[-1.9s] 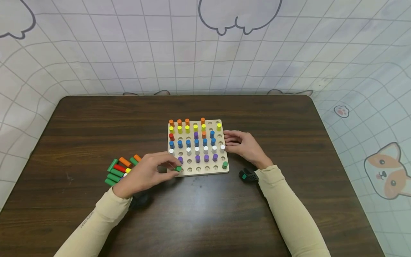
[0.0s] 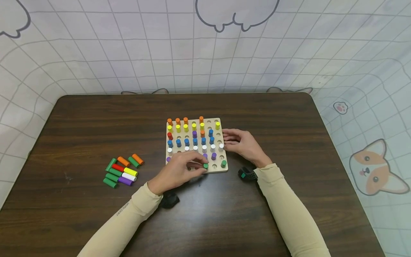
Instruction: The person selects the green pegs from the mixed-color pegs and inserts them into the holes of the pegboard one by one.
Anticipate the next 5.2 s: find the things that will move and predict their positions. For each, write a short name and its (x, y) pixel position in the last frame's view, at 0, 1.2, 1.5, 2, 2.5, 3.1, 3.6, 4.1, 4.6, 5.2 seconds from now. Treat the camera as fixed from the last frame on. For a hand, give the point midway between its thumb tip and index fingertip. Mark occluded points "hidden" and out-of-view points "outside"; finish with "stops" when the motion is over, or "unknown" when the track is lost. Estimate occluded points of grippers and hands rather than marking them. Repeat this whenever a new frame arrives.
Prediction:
green peg: (205, 166) (215, 164) stops
left hand: (206, 166) (216, 164) (216, 164) (215, 163) (213, 162) (205, 161) (198, 158) (185, 154) (168, 149) (145, 148)

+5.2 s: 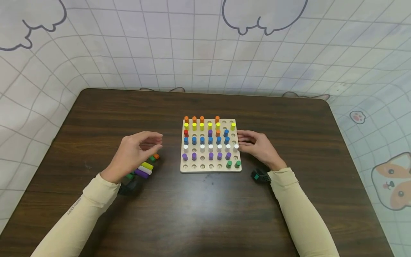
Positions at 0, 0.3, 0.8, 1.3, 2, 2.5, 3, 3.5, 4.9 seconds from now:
green peg: (129, 157) (129, 157) (129, 157) (129, 157) (129, 155) (129, 154) (127, 152) (128, 152) (138, 145)
left hand: (163, 143) (150, 143) (138, 143) (134, 147) (132, 152) (132, 151) (132, 152) (132, 153) (141, 146)

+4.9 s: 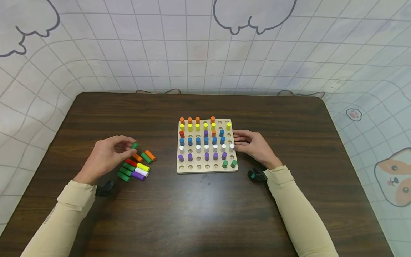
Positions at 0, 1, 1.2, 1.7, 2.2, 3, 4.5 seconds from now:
green peg: (134, 147) (149, 146) (152, 148) (163, 149) (171, 150) (178, 152) (201, 158)
left hand: (138, 148) (151, 148) (155, 149) (164, 150) (172, 151) (179, 154) (202, 159)

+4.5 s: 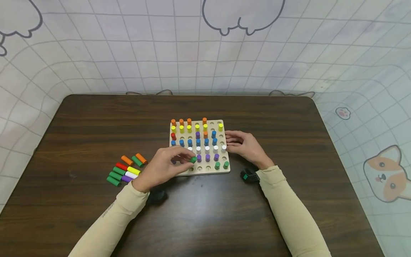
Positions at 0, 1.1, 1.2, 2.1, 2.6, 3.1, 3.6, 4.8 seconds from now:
green peg: (193, 160) (203, 164) (204, 164) (208, 166) stops
left hand: (194, 161) (204, 164) (205, 165) (208, 166) (209, 165) (209, 166) (208, 166) (196, 163)

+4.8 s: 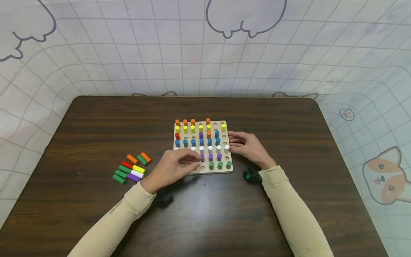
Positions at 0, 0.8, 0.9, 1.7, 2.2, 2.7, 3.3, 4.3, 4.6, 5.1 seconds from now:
green peg: (142, 160) (142, 160) (142, 160) (142, 160) (142, 160) (142, 160) (143, 162) (153, 166) stops
left hand: (199, 162) (184, 157) (183, 157) (158, 148) (147, 148) (144, 154) (145, 158) (156, 164) (159, 165) (161, 166)

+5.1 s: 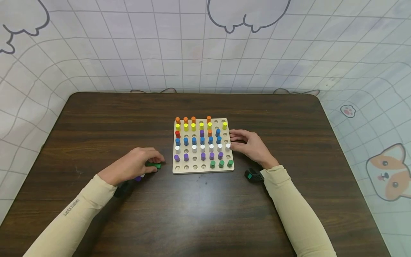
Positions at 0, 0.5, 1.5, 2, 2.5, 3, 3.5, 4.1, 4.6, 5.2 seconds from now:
green peg: (157, 166) (160, 166) (166, 165) (168, 164) (174, 166) (182, 165) (190, 166) (198, 167) (203, 167) (205, 167)
left hand: (162, 165) (164, 165) (168, 165) (170, 165) (175, 168) (184, 167) (191, 167) (199, 169) (203, 168) (206, 166)

